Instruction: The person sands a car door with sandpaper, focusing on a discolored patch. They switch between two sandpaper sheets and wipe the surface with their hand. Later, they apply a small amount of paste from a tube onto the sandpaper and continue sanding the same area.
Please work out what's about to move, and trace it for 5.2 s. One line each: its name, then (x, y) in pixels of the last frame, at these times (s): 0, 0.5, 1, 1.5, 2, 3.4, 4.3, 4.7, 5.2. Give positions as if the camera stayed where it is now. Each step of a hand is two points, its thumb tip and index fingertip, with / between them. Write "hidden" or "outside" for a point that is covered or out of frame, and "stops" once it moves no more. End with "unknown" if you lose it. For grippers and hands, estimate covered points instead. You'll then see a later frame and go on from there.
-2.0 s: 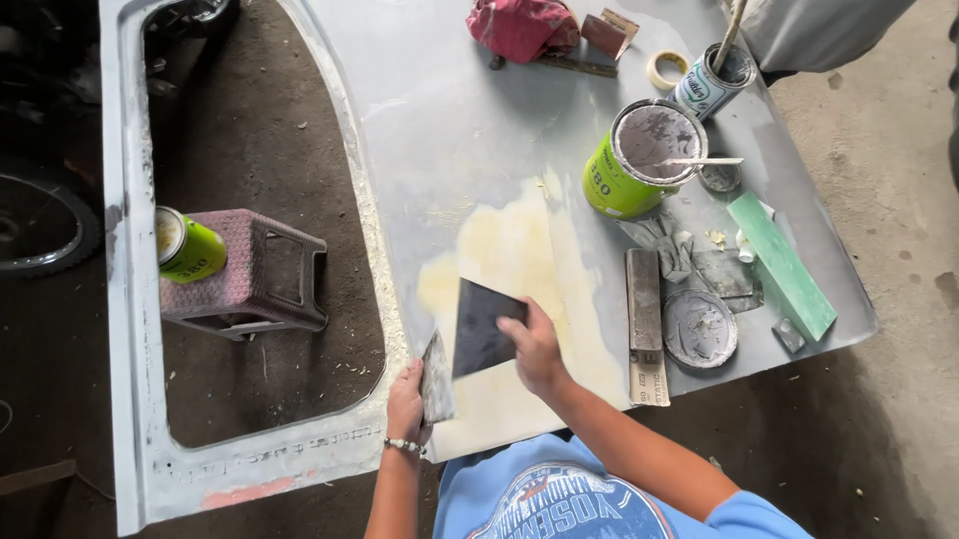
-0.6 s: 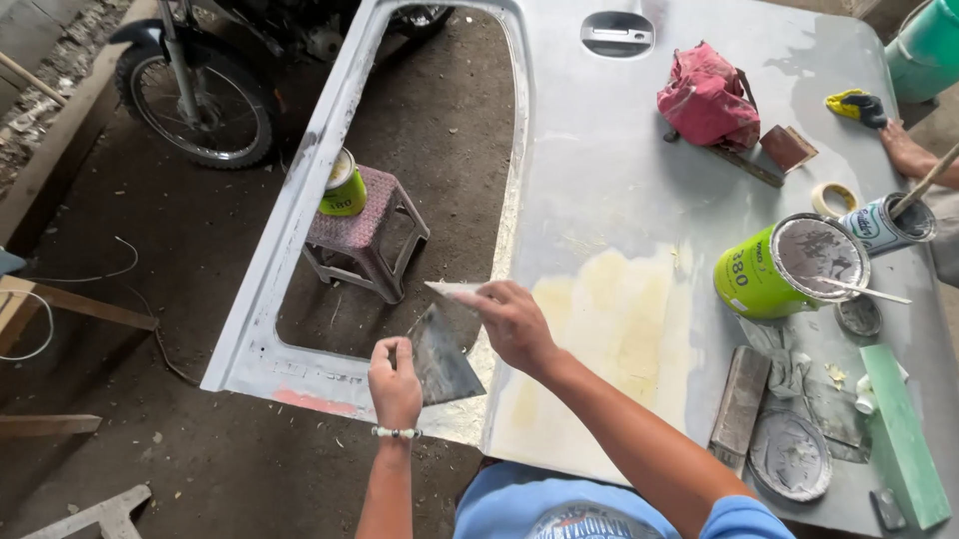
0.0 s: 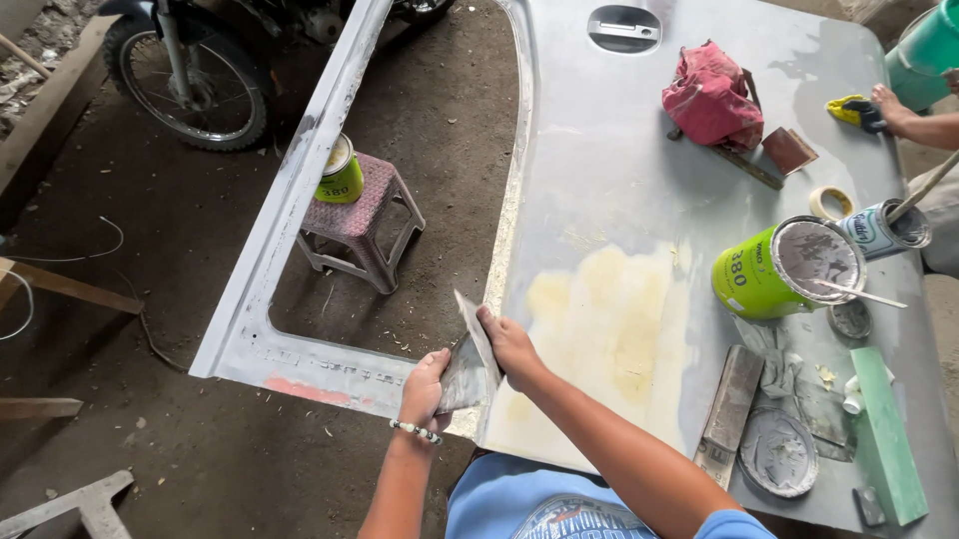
gray trapezoid sanding sheet: (463, 379) (418, 323) (413, 333) (443, 362) (535, 383) (680, 318) (655, 383) (650, 404) (666, 394)
dark gray sanding sheet: (477, 332) (492, 371) (450, 290) (495, 338) (554, 375) (533, 361) stops
left hand: (444, 351)/(451, 356) (387, 319)/(395, 325) (380, 321)/(384, 323) (414, 342)/(415, 343) (520, 354)/(512, 357) (592, 381)/(586, 344) stops
right hand: (483, 308)/(476, 335) (497, 351)/(500, 352) (472, 308)/(459, 299) (512, 328)/(518, 337) (592, 400)/(594, 387) (675, 331)/(660, 306) (642, 402)/(628, 367) (638, 425)/(626, 385) (656, 408)/(642, 375)

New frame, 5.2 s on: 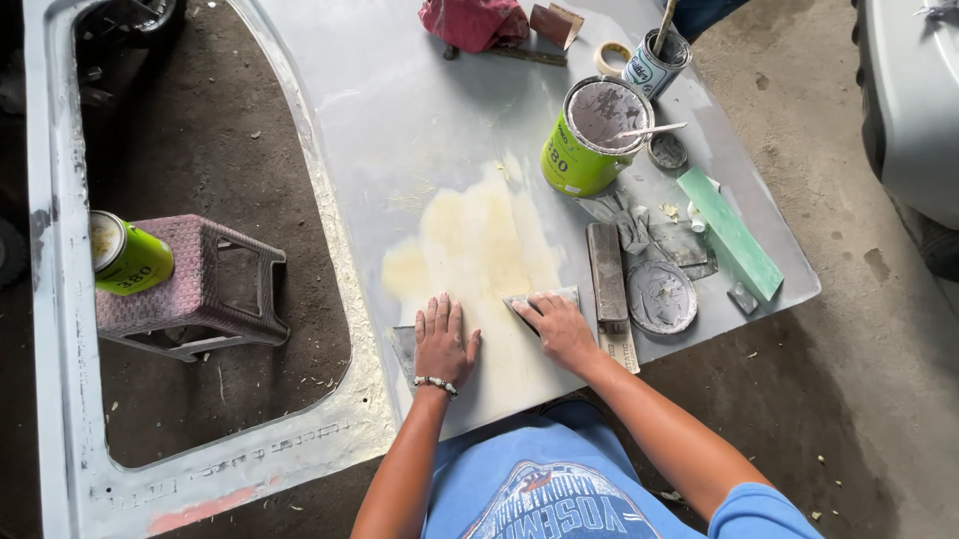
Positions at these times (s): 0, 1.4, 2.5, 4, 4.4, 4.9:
gray trapezoid sanding sheet: (544, 307) (503, 338) (499, 310) (488, 343) (423, 375) (419, 394)
dark gray sanding sheet: (412, 350) (436, 346) (473, 344) (419, 333) (399, 347) (417, 362)
left hand: (477, 332)/(455, 301) (442, 360)/(424, 357) (457, 372)/(472, 336) (419, 341)/(421, 305) (382, 352)/(399, 338) (431, 367)/(451, 384)
right hand: (542, 324)/(517, 302) (516, 317)/(510, 314) (515, 295)/(501, 295) (502, 314)/(486, 313) (462, 404)/(433, 387) (444, 413)/(404, 409)

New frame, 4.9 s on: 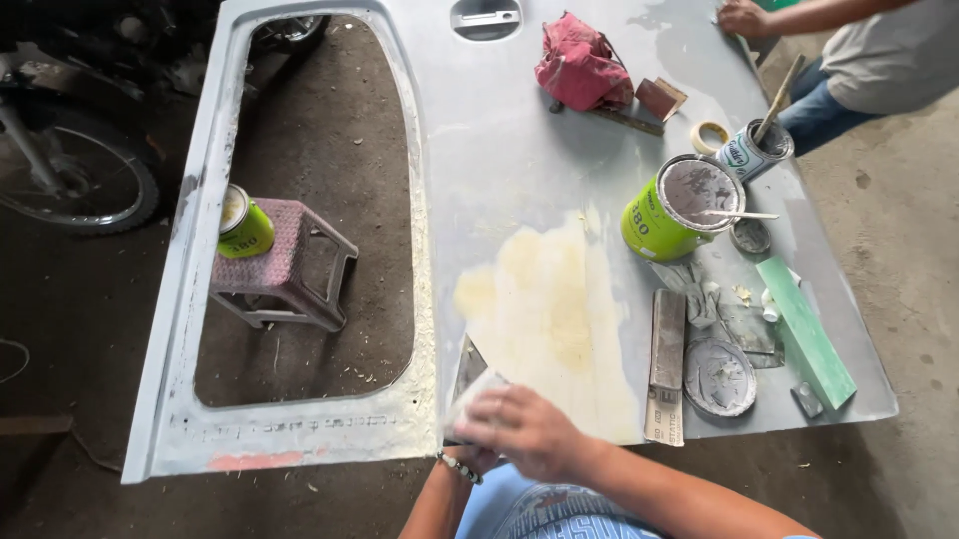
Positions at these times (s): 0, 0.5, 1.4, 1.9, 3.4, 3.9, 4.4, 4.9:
gray trapezoid sanding sheet: (477, 398) (487, 340) (540, 383) (531, 404) (601, 353) (610, 348) (622, 374) (635, 377)
dark gray sanding sheet: (466, 371) (459, 421) (466, 379) (508, 360) (604, 315) (621, 310) (629, 335) (650, 340)
left hand: (478, 379)/(494, 400) (459, 414)/(476, 422) (436, 369)/(445, 377) (502, 383)/(504, 385) (502, 253)/(467, 226) (518, 245)/(497, 208) (572, 262)/(541, 227) (612, 317)/(593, 272)
right hand: (494, 422)/(461, 408) (486, 352)/(466, 334) (540, 354)/(550, 360) (552, 370)/(534, 373) (629, 323)/(619, 329) (643, 332)/(635, 340) (659, 351)/(652, 358) (677, 360)/(666, 361)

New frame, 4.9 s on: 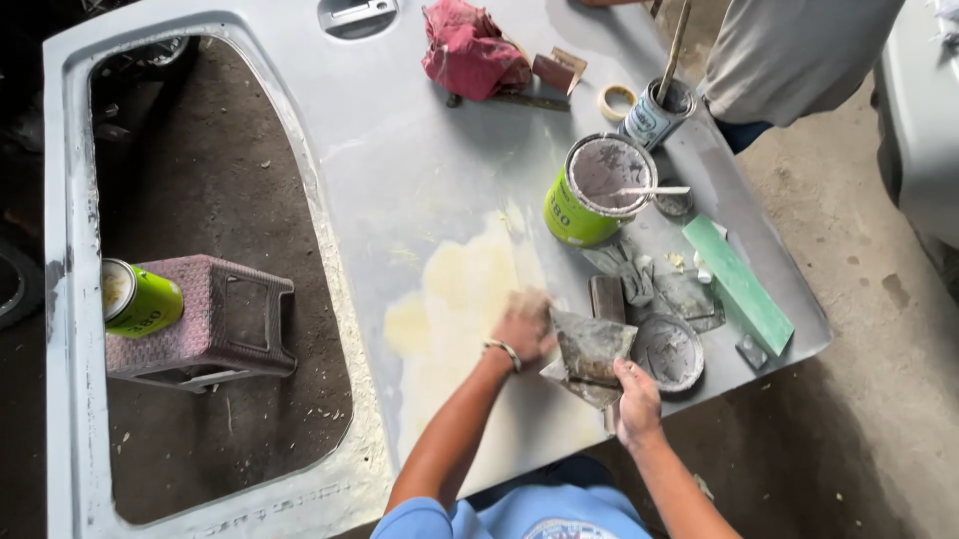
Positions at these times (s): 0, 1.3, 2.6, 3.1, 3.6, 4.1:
gray trapezoid sanding sheet: (584, 389) (594, 437) (573, 477) (554, 374) (543, 381) (542, 385)
dark gray sanding sheet: (592, 347) (598, 390) (552, 430) (458, 365) (463, 346) (462, 350)
left hand: (552, 328)/(524, 284) (504, 317)/(478, 279) (588, 470)/(518, 397) (483, 395)/(427, 342) (481, 378)/(450, 328) (480, 378)/(449, 328)
right hand: (621, 363)/(611, 366) (630, 409)/(619, 412) (563, 433)/(574, 439) (569, 389)/(556, 369) (535, 413)/(513, 380) (534, 413)/(510, 381)

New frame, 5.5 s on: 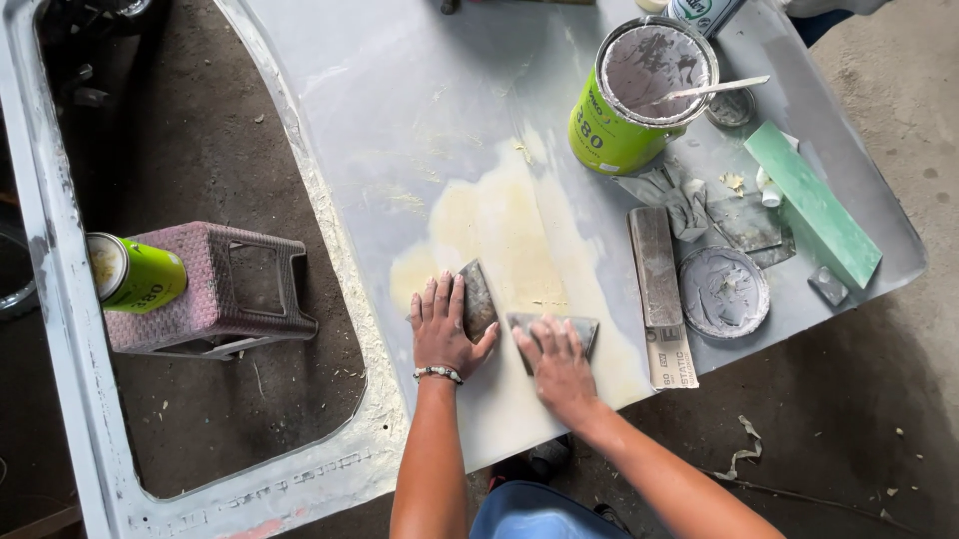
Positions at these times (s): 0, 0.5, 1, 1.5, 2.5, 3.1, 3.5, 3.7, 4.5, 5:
gray trapezoid sanding sheet: (553, 332) (552, 329) (551, 315) (549, 325) (545, 302) (540, 287) (549, 219) (592, 198) (471, 287) (420, 394)
dark gray sanding sheet: (475, 301) (474, 299) (475, 299) (475, 301) (474, 300) (471, 302) (474, 297) (473, 293) (478, 370) (300, 343)
left hand: (494, 327)/(456, 275) (494, 327)/(457, 274) (493, 326)/(456, 274) (494, 327)/(456, 275) (493, 327)/(456, 274) (490, 330)/(453, 277) (493, 327)/(455, 275) (495, 317)/(458, 269) (489, 373)/(473, 330) (310, 342)/(299, 326)
right hand: (549, 355)/(522, 322) (543, 357)/(521, 322) (538, 343)/(517, 309) (536, 355)/(515, 321) (529, 332)/(510, 299) (528, 315)/(506, 284) (547, 249)/(521, 216) (602, 218)/(586, 175) (465, 270)/(477, 287) (394, 371)/(407, 354)

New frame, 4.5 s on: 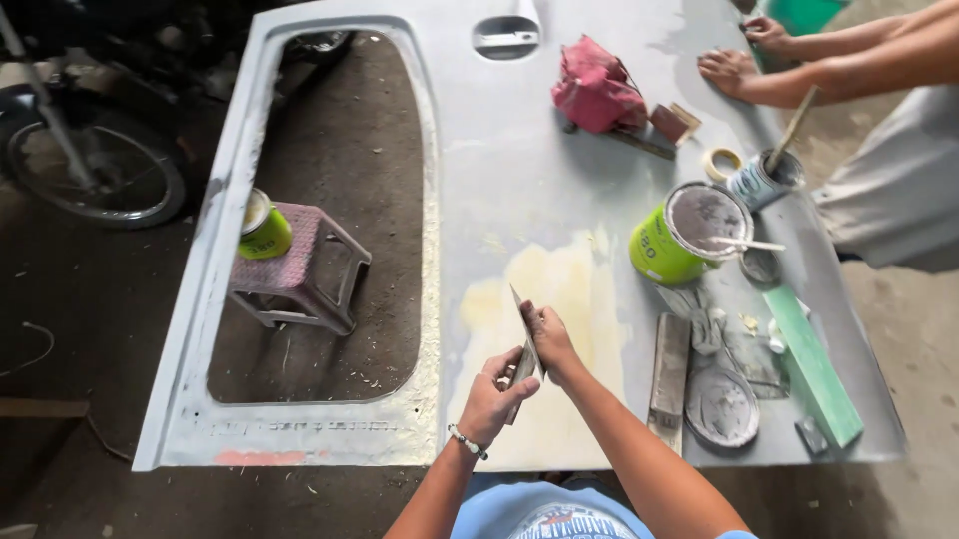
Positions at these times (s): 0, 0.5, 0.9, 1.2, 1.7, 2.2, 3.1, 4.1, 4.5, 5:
gray trapezoid sanding sheet: (524, 322) (460, 392) (422, 380) (424, 390) (447, 386) (456, 381) (613, 381) (610, 393) (613, 405) (609, 406)
dark gray sanding sheet: (520, 382) (380, 319) (395, 334) (399, 355) (432, 354) (446, 346) (645, 368) (639, 366) (640, 378) (635, 378)
left hand: (532, 383)/(521, 352) (395, 318)/(378, 309) (423, 325)/(362, 325) (365, 317)/(323, 328) (409, 332)/(412, 333) (429, 336)/(412, 297) (583, 327)/(578, 288) (531, 277)/(514, 246) (571, 382)/(597, 359) (580, 351)/(597, 322)
right hand: (527, 305)/(528, 325) (447, 364)/(458, 358) (422, 366)/(422, 364) (427, 361)/(432, 368) (456, 347)/(456, 355) (466, 351)/(470, 362) (665, 382)/(658, 394) (665, 379)/(658, 391) (668, 389)/(656, 390) (663, 389)/(653, 395)

